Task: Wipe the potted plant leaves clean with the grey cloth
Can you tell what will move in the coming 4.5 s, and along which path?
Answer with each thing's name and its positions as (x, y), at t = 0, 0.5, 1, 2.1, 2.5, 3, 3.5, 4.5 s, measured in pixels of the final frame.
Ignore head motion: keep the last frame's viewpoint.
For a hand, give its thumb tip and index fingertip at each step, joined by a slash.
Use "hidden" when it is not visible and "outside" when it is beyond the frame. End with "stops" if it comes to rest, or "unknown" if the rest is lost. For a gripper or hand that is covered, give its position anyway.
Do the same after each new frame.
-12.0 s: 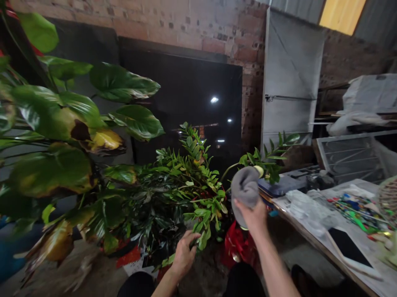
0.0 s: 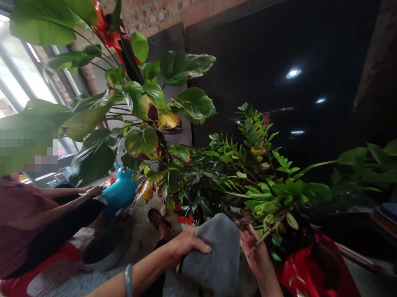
grey cloth: (214, 254) (205, 253) (199, 250) (177, 236) (185, 217) (189, 190) (195, 187) (220, 183)
left hand: (209, 242)/(214, 234) (199, 240)/(205, 232) (195, 238)/(200, 228) (173, 223)/(175, 219) (182, 216)/(182, 213) (184, 200)/(183, 197) (192, 198)/(192, 194) (216, 194)/(215, 189)
right hand: (250, 225)/(244, 222) (252, 226)/(245, 225) (246, 225)/(242, 224) (248, 227)/(244, 226) (248, 227)/(244, 225) (248, 228)/(244, 227) (243, 231)/(246, 231) (244, 233)/(248, 236)

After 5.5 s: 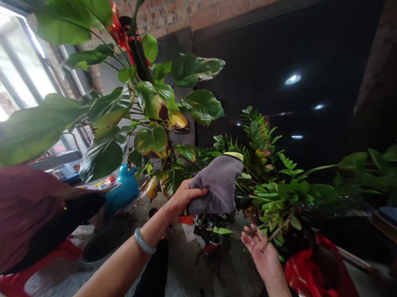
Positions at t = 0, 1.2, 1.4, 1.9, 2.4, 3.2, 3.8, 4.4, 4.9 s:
grey cloth: (217, 186) (192, 222) (187, 221) (178, 240) (193, 241) (200, 189) (210, 174) (223, 190) (215, 185)
left hand: (210, 193)/(209, 189) (190, 223)/(189, 221) (179, 223)/(180, 217) (175, 239)/(177, 234) (186, 241)/(192, 231) (190, 192)/(194, 179) (205, 177)/(206, 172) (219, 192)/(219, 188) (210, 189)/(210, 184)

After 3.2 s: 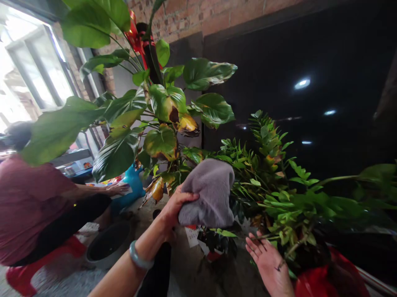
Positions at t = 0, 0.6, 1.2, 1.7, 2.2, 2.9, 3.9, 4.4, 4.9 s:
grey cloth: (209, 194) (219, 179) (232, 196) (224, 190) (226, 188) (220, 247) (211, 227) (196, 207) (196, 195)
left hand: (199, 197)/(202, 183) (215, 182)/(215, 176) (228, 198)/(227, 193) (218, 194)/(218, 188) (219, 192)/(221, 186) (216, 239)/(218, 232) (206, 224)/(207, 218) (192, 209)/(191, 205) (190, 202)/(190, 198)

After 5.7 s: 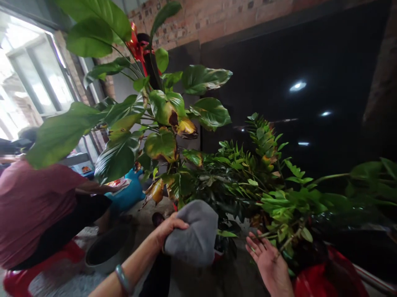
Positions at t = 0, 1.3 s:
grey cloth: (194, 233) (209, 189)
left hand: (186, 226)/(193, 217) (199, 194)/(203, 187)

